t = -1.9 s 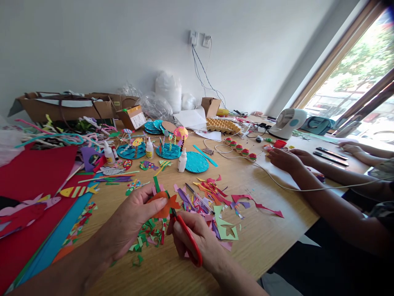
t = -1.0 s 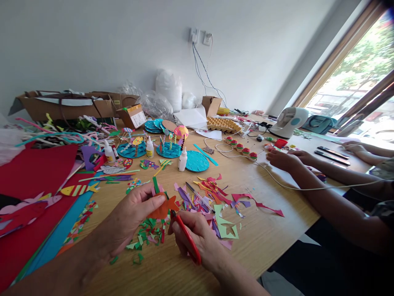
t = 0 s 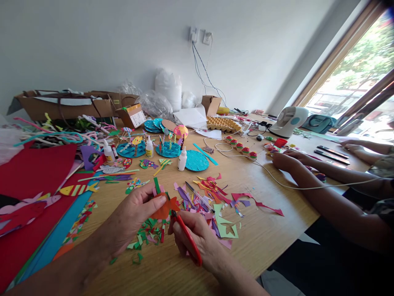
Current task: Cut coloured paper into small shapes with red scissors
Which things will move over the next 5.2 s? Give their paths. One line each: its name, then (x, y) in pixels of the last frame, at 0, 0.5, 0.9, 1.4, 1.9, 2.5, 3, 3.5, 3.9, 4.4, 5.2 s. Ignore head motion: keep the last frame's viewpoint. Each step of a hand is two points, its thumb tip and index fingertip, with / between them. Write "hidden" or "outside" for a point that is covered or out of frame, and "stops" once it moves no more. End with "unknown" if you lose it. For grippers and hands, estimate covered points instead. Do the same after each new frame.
red-handled scissors: (184, 233) (185, 234) (186, 235) (185, 236) (184, 239) (182, 242) (182, 242) (182, 241) (182, 241) (183, 246) (185, 249)
orange paper cutout with green strips: (164, 208) (162, 210) (161, 213) (159, 215) (156, 220) (151, 225) (150, 228) (150, 227) (150, 228) (147, 235) (145, 241)
left hand: (171, 195)/(170, 200) (168, 198)/(167, 200) (166, 200)/(165, 204) (167, 203)/(170, 209) (166, 211)/(174, 211) (163, 218)/(163, 222) (159, 223)/(166, 226) (162, 222)/(172, 223) (161, 222)/(167, 227) (160, 230)/(155, 238) (157, 236)/(154, 243)
right hand: (168, 222)/(179, 241) (167, 225)/(177, 244) (169, 230)/(178, 247) (169, 234)/(180, 249) (172, 235)/(182, 250) (170, 240)/(183, 252) (169, 241)/(185, 254) (169, 242)/(183, 254) (168, 243)/(182, 257) (171, 247)/(186, 255) (172, 251)/(189, 259)

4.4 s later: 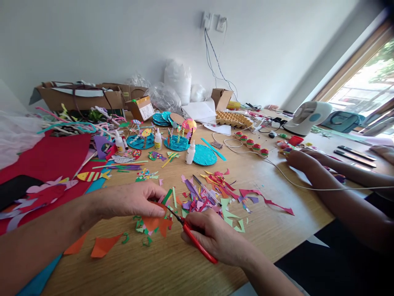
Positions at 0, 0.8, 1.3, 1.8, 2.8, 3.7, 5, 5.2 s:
red-handled scissors: (191, 234) (193, 237) (191, 222) (186, 226) (188, 225) stops
orange paper cutout with green strips: (158, 220) (155, 226) (161, 197) (158, 196) (162, 197) stops
left hand: (170, 217)/(166, 224) (167, 222)/(164, 228) (162, 186)/(164, 189) (172, 191)/(168, 196) (174, 193)/(171, 198) stops
right hand: (180, 234)/(194, 243) (181, 237)/(197, 246) (177, 220)/(190, 233) (174, 221)/(185, 236) (174, 220)/(187, 233) (175, 222)/(183, 237) (175, 218)/(183, 235) (175, 218)/(184, 235)

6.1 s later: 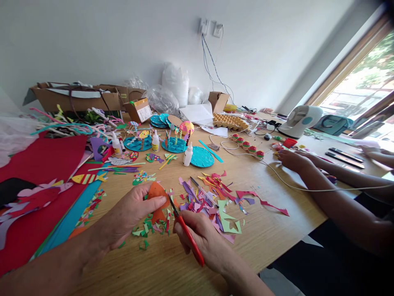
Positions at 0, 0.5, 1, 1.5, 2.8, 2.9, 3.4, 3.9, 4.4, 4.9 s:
red-handled scissors: (186, 229) (184, 229) (184, 229) (184, 229) (184, 231) (184, 230) (184, 231) (183, 230) (179, 193) (168, 186)
orange paper cutout with green strips: (158, 200) (158, 202) (156, 201) (159, 204) (158, 203) (159, 203) (159, 205) (159, 206) (158, 213) (153, 204)
left hand: (171, 198)/(168, 204) (174, 200)/(170, 206) (174, 201)/(169, 207) (176, 205)/(175, 208) (176, 203)/(166, 213) (176, 202)/(166, 214) (176, 205)/(174, 211) (173, 205)/(171, 211) (165, 219)/(165, 222) (156, 206)/(159, 202)
right hand: (173, 224)/(182, 240) (172, 225)/(185, 239) (172, 225)/(183, 240) (170, 227)/(184, 239) (171, 226)/(183, 242) (171, 227)/(184, 241) (171, 229)/(182, 241) (171, 227)/(185, 240) (165, 209)/(170, 196) (162, 197)/(164, 190)

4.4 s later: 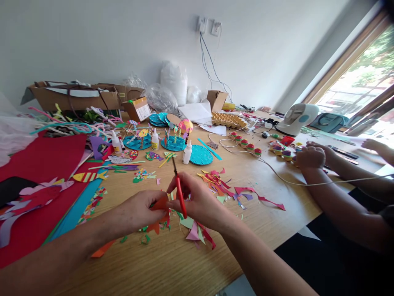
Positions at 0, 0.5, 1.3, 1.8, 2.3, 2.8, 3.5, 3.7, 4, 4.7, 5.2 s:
red-handled scissors: (179, 188) (169, 182) (173, 174) (168, 182) (161, 199) stops
orange paper cutout with green strips: (159, 208) (154, 199) (148, 178) (141, 174) (132, 170) (134, 173) (137, 174) stops
left hand: (166, 214)/(166, 216) (157, 202)/(160, 198) (155, 181)/(150, 191) (149, 175)/(148, 180) (142, 169)/(143, 173) (145, 172)/(144, 175) (147, 173)/(147, 176) (147, 172)/(147, 176) (147, 172)/(147, 176) (145, 173)/(147, 177) (147, 174)/(150, 179)
right hand: (166, 204)/(171, 192) (163, 193)/(165, 187) (157, 183)/(164, 178) (156, 186)/(161, 187) (152, 197)/(162, 204) (152, 195)/(160, 205) stops

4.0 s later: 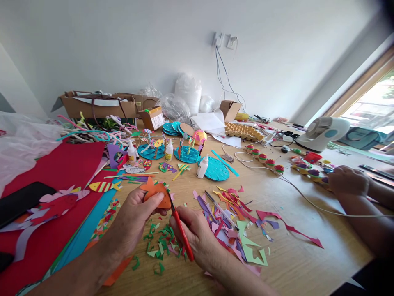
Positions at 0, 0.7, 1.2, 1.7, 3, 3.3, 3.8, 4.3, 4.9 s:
left hand: (167, 193)/(167, 198) (165, 193)/(167, 198) (167, 195)/(169, 201) (169, 196)/(173, 199) (168, 197)/(170, 201) (167, 196)/(168, 202) (168, 195)/(168, 204) (166, 196)/(168, 203) (170, 197)/(172, 203)

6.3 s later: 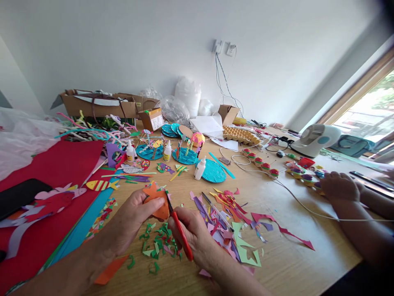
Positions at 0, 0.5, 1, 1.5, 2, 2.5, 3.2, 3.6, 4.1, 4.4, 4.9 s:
orange paper cutout with green strips: (157, 201) (155, 201) (150, 199) (147, 202) (147, 203) (146, 201) (149, 202) (149, 202) (149, 202) (147, 204) (145, 204)
left hand: (168, 197)/(170, 207) (166, 194)/(170, 201) (162, 195)/(162, 198) (160, 200)/(158, 203) (161, 203)/(159, 205) (160, 198)/(158, 200) (161, 199)/(161, 202) (161, 198)/(163, 200) (160, 199)/(162, 200) (159, 201)/(160, 204) (156, 202)/(156, 205)
right hand: (166, 219)/(175, 234) (166, 220)/(178, 233) (165, 222)/(179, 233) (164, 227)/(177, 236) (165, 226)/(180, 235) (165, 225)/(179, 236) (164, 225)/(179, 235) (164, 224)/(178, 235) (163, 226)/(177, 236) (163, 227)/(178, 237) (162, 231)/(178, 238)

